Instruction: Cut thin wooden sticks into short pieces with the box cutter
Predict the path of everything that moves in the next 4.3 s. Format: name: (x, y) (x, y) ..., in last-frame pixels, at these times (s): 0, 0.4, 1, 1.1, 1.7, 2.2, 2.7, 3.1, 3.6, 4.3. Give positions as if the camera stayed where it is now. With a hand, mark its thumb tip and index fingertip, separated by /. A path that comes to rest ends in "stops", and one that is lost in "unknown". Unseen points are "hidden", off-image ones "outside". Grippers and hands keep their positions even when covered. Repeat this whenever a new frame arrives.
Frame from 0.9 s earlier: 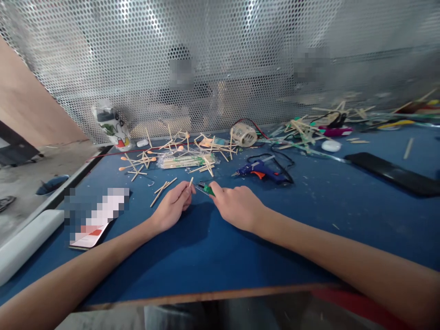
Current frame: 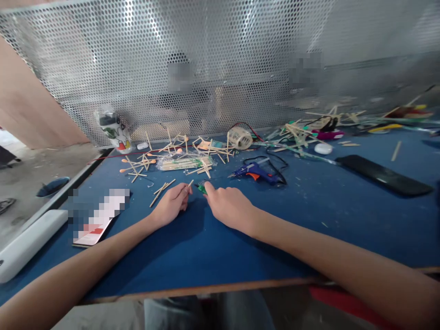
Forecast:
thin wooden stick: (188, 186) (189, 186) (190, 189) (189, 189) (197, 221) (195, 229) stops
green and black box cutter: (204, 190) (204, 190) (204, 191) (203, 191) (225, 189) (220, 219) (219, 218) (218, 219) (221, 226) (224, 231)
left hand: (192, 185)/(190, 195) (193, 187)/(192, 196) (193, 188)/(191, 199) (194, 189)/(191, 199) (201, 222)/(200, 228) (198, 233)/(201, 234) (199, 233)/(194, 233) (200, 232)/(195, 233) (200, 231)/(197, 234) (201, 231)/(199, 235)
right hand: (209, 195)/(206, 189) (210, 197)/(206, 187) (208, 197)/(206, 187) (207, 198)/(205, 187) (214, 194)/(219, 190) (211, 230)/(229, 216) (212, 228)/(226, 213) (212, 229)/(226, 216) (216, 232)/(235, 226) (217, 237)/(240, 235)

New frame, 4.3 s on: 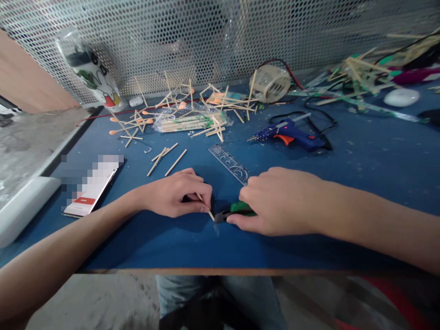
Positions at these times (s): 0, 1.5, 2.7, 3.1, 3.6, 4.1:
green and black box cutter: (239, 209) (237, 199) (235, 205) (235, 205) (235, 206) (231, 211)
right hand: (230, 216)/(259, 214) (229, 206)/(244, 190) (229, 210)/(245, 198) stops

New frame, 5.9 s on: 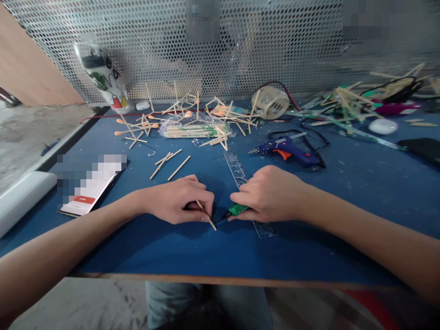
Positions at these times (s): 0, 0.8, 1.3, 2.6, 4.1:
green and black box cutter: (238, 210) (236, 212) (234, 218) (235, 208) (235, 209)
right hand: (230, 216)/(245, 202) (229, 218)/(244, 206) (228, 223)/(246, 212) (227, 223)/(245, 207) (224, 223)/(238, 204)

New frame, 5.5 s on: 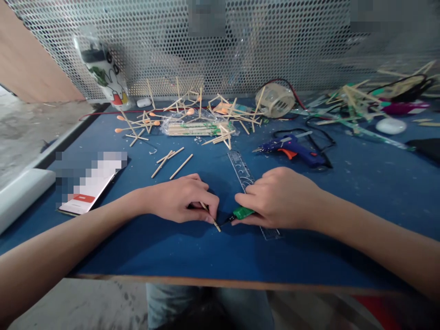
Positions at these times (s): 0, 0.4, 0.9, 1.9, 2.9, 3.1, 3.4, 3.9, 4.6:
green and black box cutter: (243, 214) (241, 215) (239, 215) (239, 212) (236, 219) (239, 214) (241, 212) (236, 219) (242, 211)

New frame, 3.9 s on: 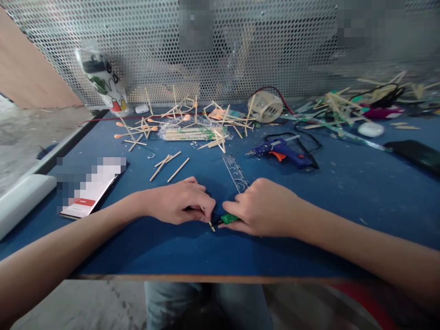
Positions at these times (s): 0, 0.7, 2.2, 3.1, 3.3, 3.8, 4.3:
green and black box cutter: (230, 218) (236, 210) (236, 217) (247, 203) (240, 209) (232, 211) (232, 212)
right hand: (225, 220)/(239, 207) (228, 217)/(241, 202) (230, 221)/(243, 209) (243, 226)/(248, 207) (236, 228)/(235, 210) (231, 222)/(224, 204) (231, 224)/(225, 205)

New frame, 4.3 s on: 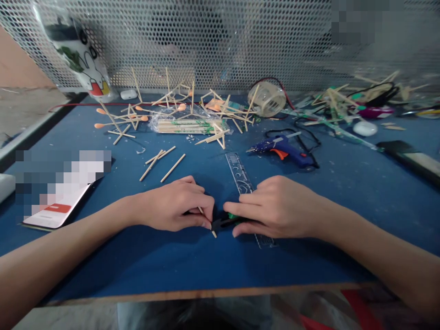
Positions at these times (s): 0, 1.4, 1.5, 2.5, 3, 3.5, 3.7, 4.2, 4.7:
green and black box cutter: (235, 219) (238, 230) (237, 229) (253, 201) (251, 202) (250, 211) (246, 211) (240, 220) (235, 225)
left hand: (211, 224)/(206, 228) (211, 225)/(207, 227) (210, 225)/(206, 227) (210, 235)/(205, 230) (210, 232)/(204, 228) (208, 228)/(203, 228) stops
right hand: (236, 234)/(227, 209) (240, 240)/(223, 216) (240, 239)/(224, 215) (247, 217)/(230, 194) (247, 219)/(229, 197) (246, 224)/(246, 212) (242, 221)/(238, 212) (238, 226)/(241, 219) (233, 229)/(236, 217)

